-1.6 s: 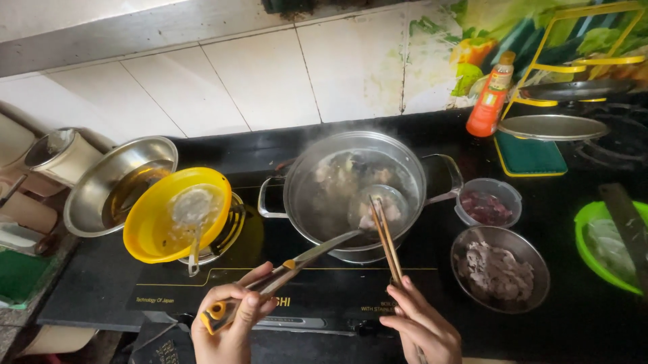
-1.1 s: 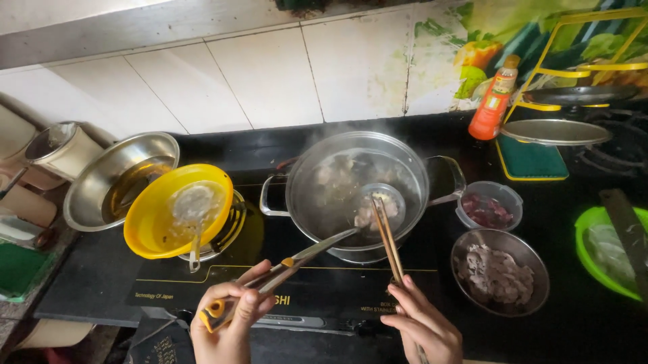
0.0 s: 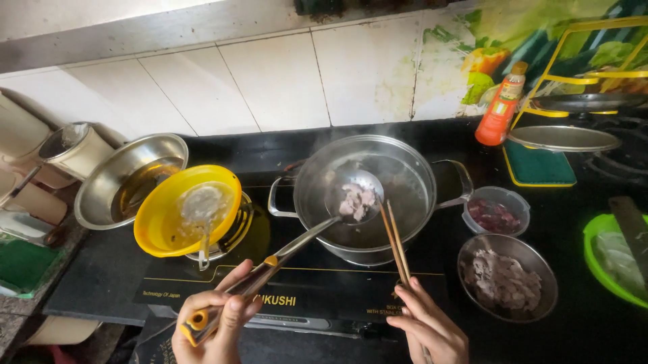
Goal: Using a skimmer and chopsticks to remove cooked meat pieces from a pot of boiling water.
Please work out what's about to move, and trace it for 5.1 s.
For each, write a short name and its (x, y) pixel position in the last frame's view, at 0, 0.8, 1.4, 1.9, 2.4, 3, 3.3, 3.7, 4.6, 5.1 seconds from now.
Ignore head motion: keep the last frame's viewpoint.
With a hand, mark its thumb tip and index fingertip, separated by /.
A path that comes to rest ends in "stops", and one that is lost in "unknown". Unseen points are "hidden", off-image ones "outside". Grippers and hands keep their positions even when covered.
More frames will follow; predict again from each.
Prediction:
steel skimmer with yellow-trimmed handle: (296, 244) (310, 247) (308, 251) (304, 246) (294, 249) (292, 255) (297, 252) (298, 247) (292, 254) (303, 252)
pair of wooden chopsticks: (397, 252) (398, 252) (398, 251) (402, 249) (408, 195) (454, 212) (557, 222) (522, 292) (572, 295) (578, 270)
bunch of pale cooked meat pieces: (356, 201) (361, 205) (366, 207) (361, 200) (335, 199) (343, 205) (354, 205) (359, 205) (353, 207) (362, 207)
left hand: (239, 299)/(234, 301) (273, 296)/(262, 305) (254, 310)/(245, 314) (247, 317)/(239, 311) (266, 314)/(253, 324) (261, 309)/(250, 314) (247, 306)/(235, 307) (244, 296)/(238, 300) (226, 311)/(239, 275) (252, 306)/(241, 307)
right hand: (396, 315)/(385, 319) (399, 321)/(384, 321) (400, 313)/(386, 317) (409, 311)/(396, 311) (385, 197)/(375, 189) (447, 204)/(435, 194) (595, 227)/(588, 219) (532, 298)/(524, 287) (618, 309)/(621, 305) outside

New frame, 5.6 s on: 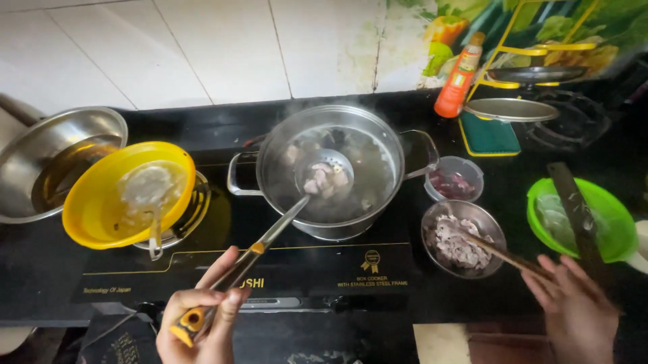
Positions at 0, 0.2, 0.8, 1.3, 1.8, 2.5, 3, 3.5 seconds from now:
steel skimmer with yellow-trimmed handle: (276, 230) (275, 228) (270, 222) (269, 225) (268, 228) (254, 228) (268, 216) hidden
pair of wooden chopsticks: (506, 257) (546, 260) (497, 218) (387, 205) (398, 196) (546, 251) (542, 238) (386, 208)
bunch of pale cooked meat pieces: (326, 179) (321, 175) (316, 144) (319, 146) (322, 158) (322, 164) (331, 159) hidden
left hand: (239, 292)/(224, 309) (240, 298)/(223, 315) (245, 328)/(232, 347) (213, 350)/(218, 357) (220, 324)/(205, 337) (195, 268)/(205, 279) (187, 290)/(210, 251) unknown
right hand: (573, 293)/(567, 261) (588, 281)/(585, 256) (544, 248)/(538, 240) (404, 222)/(394, 218) (423, 198)/(423, 183) (588, 265)/(594, 254) (587, 260)/(594, 258) (404, 214)/(396, 203)

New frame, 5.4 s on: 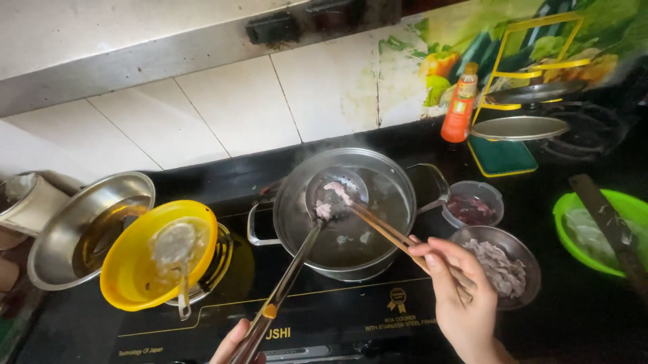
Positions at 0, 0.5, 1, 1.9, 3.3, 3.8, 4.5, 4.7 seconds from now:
steel skimmer with yellow-trimmed handle: hidden hidden (289, 282) hidden hidden hidden (301, 289) (299, 292)
pair of wooden chopsticks: (407, 246) (428, 241) (543, 277) (419, 263) (396, 246) (561, 278) (406, 246) (390, 241)
right hand: (432, 262)/(428, 242) (458, 259)/(462, 241) (572, 287)/(583, 277) (442, 269)/(428, 262) (421, 245)/(423, 233) (585, 272)/(590, 262) (428, 251)/(419, 243) (406, 242)/(403, 231)

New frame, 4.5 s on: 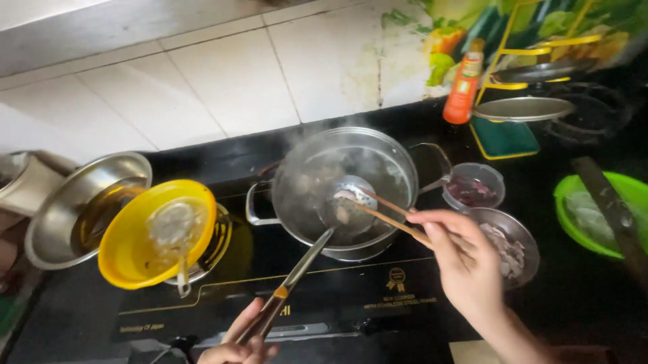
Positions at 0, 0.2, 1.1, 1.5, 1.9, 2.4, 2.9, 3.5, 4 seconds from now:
steel skimmer with yellow-trimmed handle: (302, 266) (300, 268) (296, 265) (298, 264) (301, 262) (281, 262) (238, 263) (246, 261) (284, 255)
pair of wooden chopsticks: (409, 222) (392, 218) (570, 242) (592, 268) (409, 244) (385, 239) (372, 234) (369, 239) (514, 276)
bunch of pale cooked meat pieces: (344, 205) (339, 208) (346, 211) (345, 210) (343, 209) (318, 200) (267, 198) (317, 197) (447, 195)
left hand: (251, 361)/(250, 337) (259, 347)/(248, 358) (237, 347)/(251, 303) unknown
right hand: (432, 227)/(422, 219) (409, 219)/(406, 208) (612, 255)/(624, 246) (631, 279)/(635, 268) (435, 248)/(427, 237) (412, 240)/(415, 227) (409, 246)/(417, 235) (404, 255)/(410, 240) (569, 306)/(588, 300)

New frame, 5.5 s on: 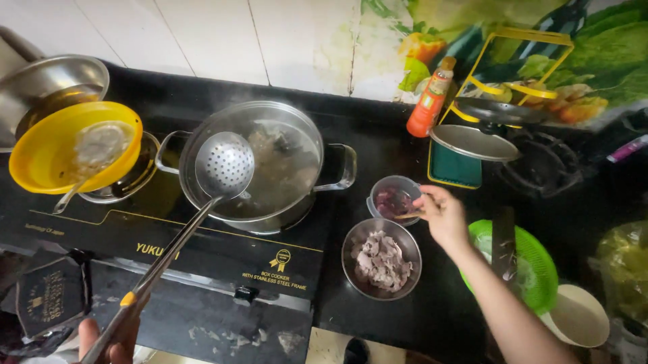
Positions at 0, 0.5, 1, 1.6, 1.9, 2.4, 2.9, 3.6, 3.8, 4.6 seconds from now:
steel skimmer with yellow-trimmed handle: hidden (178, 238) (177, 235) (190, 259) (186, 271) (201, 265) (194, 250) (178, 232) (164, 233) (104, 240)
pair of wooden chopsticks: (416, 213) (431, 206) (424, 205) (438, 199) (432, 208) (464, 214) (455, 207) (515, 143) (489, 119) (267, 223)
clump of raw red meat slices: (394, 202) (394, 202) (394, 202) (394, 202) (394, 202) (399, 199) (401, 196) (441, 112) (419, 86) (211, 197)
right hand: (424, 197)/(420, 190) (447, 192)/(445, 186) (425, 185)/(419, 183) (442, 191)/(428, 187) (439, 197)/(433, 196) (491, 213)/(496, 211) (480, 214)/(492, 208) (550, 156)/(558, 164) (503, 150)/(519, 128) (283, 215)/(275, 220)

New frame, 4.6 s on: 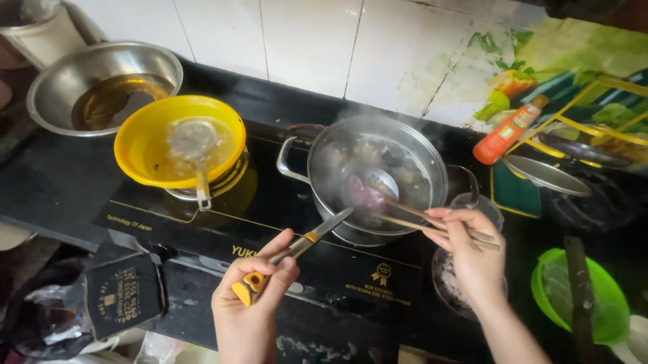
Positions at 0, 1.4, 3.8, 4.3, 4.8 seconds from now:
steel skimmer with yellow-trimmed handle: (324, 227) (319, 222) (306, 284) (339, 279) (340, 253)
clump of raw red meat slices: (366, 195) (373, 194) (330, 234) (368, 230) (376, 210)
left hand: (290, 265)/(273, 275) (273, 253)/(259, 261) (311, 322)/(313, 313) (332, 322)/(329, 313) (326, 300)/(319, 292)
right hand: (449, 218)/(443, 223) (430, 216)/(428, 208) unknown

